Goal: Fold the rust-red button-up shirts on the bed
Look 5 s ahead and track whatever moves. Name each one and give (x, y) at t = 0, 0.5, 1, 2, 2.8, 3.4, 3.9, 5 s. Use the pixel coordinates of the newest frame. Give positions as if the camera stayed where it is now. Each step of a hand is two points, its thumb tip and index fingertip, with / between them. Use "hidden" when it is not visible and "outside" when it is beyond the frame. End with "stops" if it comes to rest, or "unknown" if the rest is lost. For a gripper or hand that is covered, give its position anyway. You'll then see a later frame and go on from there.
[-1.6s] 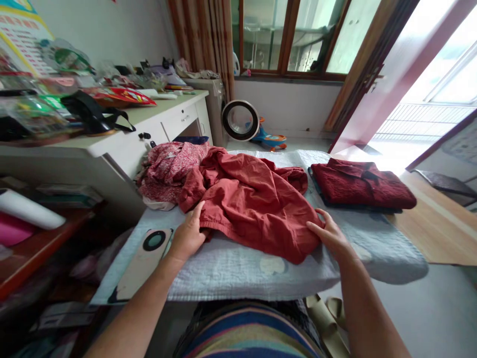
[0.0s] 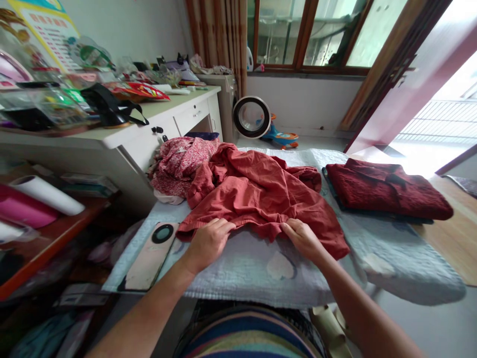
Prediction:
rust-red button-up shirt: (257, 196) (257, 199) (257, 200) (257, 203) (260, 204) stops
left hand: (228, 233)/(237, 232) (253, 252)/(259, 253) (245, 251)/(249, 253) (252, 278)/(261, 270) (191, 234)/(198, 214) (186, 227)/(187, 212) (209, 242)/(216, 230) (243, 258)/(249, 257)
right hand: (280, 224)/(283, 235) (271, 245)/(263, 240) (280, 242)/(272, 234) (293, 250)/(289, 241) (348, 249)/(346, 236) (355, 257)/(344, 238) unknown

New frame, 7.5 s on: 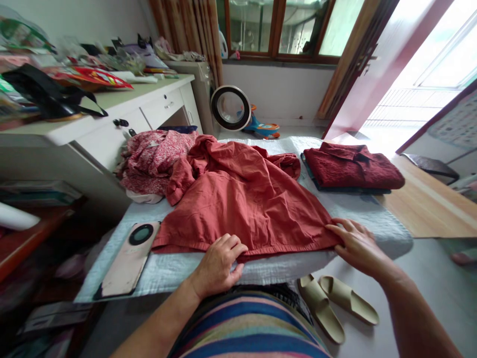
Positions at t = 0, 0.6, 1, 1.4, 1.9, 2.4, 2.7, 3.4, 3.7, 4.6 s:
left hand: (241, 264)/(248, 254) (234, 258)/(236, 257) (170, 217)/(169, 206) (169, 214)/(167, 201) (180, 213)/(183, 205) (191, 196)/(189, 182) (192, 195)/(200, 185) (245, 235)/(244, 206) (244, 237)/(244, 207) (243, 171)/(241, 166)
right hand: (336, 242)/(325, 228) (234, 243)/(226, 228) (231, 246)/(225, 228) (232, 247)/(225, 229) (231, 248)/(225, 229) (231, 248)/(224, 229) (231, 248)/(223, 229) (258, 177)/(250, 172) (256, 177)/(254, 172) (277, 165)/(280, 158)

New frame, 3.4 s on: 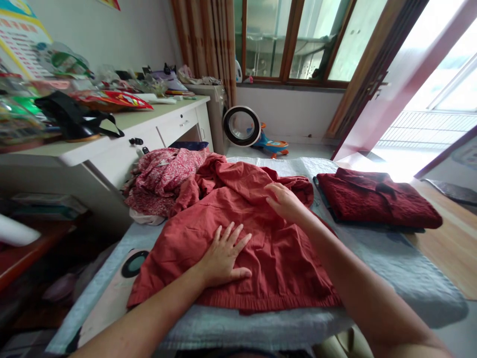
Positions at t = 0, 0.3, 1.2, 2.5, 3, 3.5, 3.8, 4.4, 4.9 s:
left hand: (251, 272)/(251, 235) (250, 275)/(251, 236) (251, 193)/(250, 187) (252, 195)/(254, 183) stops
right hand: (268, 205)/(260, 199) (265, 201)/(263, 195) (288, 189)/(291, 182) (282, 197)/(281, 190) (313, 179)/(327, 163) unknown

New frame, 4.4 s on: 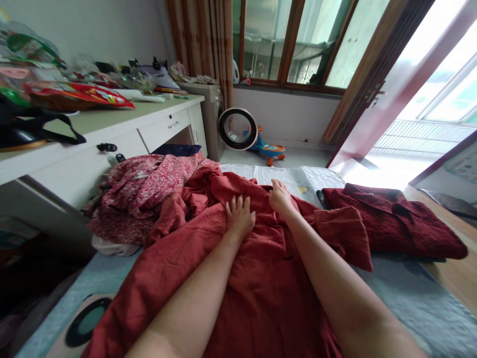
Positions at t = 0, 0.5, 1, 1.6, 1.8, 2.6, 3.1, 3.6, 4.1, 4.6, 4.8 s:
rust-red button-up shirt: (247, 252) (245, 247) (243, 245) (245, 246) (246, 248) (244, 243) (245, 245) (248, 247) (251, 241) stops
right hand: (272, 192)/(270, 183) (296, 175)/(292, 173) (303, 166)/(299, 166) (273, 227)/(276, 230) (269, 205)/(277, 209) (291, 161)/(287, 160) (260, 208)/(260, 208) (264, 208)/(262, 205) (273, 203)/(270, 200) (297, 184)/(294, 184) (300, 185)/(294, 183)

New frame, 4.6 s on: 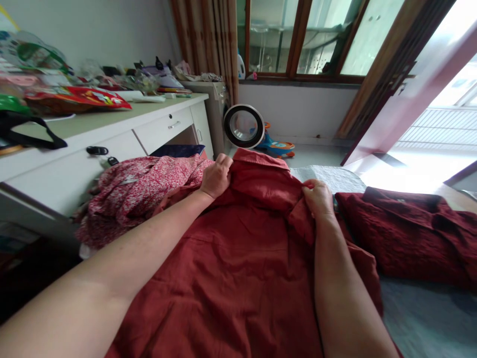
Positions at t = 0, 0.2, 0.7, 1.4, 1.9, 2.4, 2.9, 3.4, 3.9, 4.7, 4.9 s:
rust-red button-up shirt: (249, 255) (249, 256) (243, 250) stops
left hand: (228, 173)/(233, 168) (236, 198)/(236, 194) (223, 168)/(228, 165) (230, 177)/(232, 178) (231, 167)/(233, 163) (244, 182)/(244, 175) (233, 180)/(230, 177) (223, 180)/(223, 177) (206, 167)/(210, 164) (230, 187)/(224, 181) (238, 205)/(243, 198)
right hand: (306, 188)/(302, 187) (308, 189)/(301, 187) (309, 170)/(304, 167) (286, 181)/(283, 180) (286, 165)/(282, 162) (269, 180)/(270, 172) (276, 183)/(280, 177) (262, 188)/(265, 178) (254, 195)/(257, 185) (275, 187)/(278, 184) (270, 197)/(275, 187)

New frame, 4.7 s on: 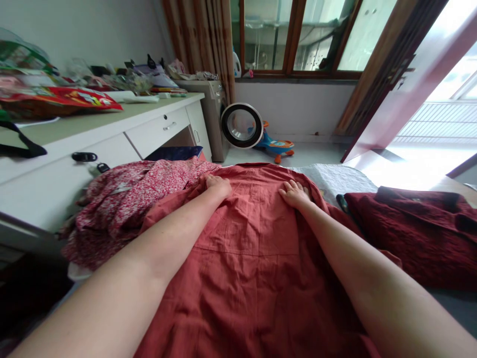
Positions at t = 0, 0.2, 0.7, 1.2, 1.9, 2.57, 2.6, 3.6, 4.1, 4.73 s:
rust-red button-up shirt: (249, 257) (250, 256) (246, 269) (244, 272) (247, 267) (246, 268) (246, 268) (251, 270) (252, 279) (254, 268)
left hand: (231, 190)/(225, 184) (241, 209)/(245, 201) (184, 231)/(188, 205) (166, 196)/(176, 195) (189, 201)/(193, 195) (214, 219)/(221, 208) (216, 224)/(223, 213) (267, 299)/(269, 268) (283, 343)/(284, 294) (284, 342)/(284, 296)
right hand: (279, 189)/(281, 185) (274, 199)/(278, 188) (255, 244)/(254, 222) (240, 257)/(242, 234) (242, 256)/(243, 234) (241, 257)/(242, 235) (241, 257)/(242, 235) (347, 266)/(339, 255) (362, 208)/(350, 195) (327, 222)/(328, 220)

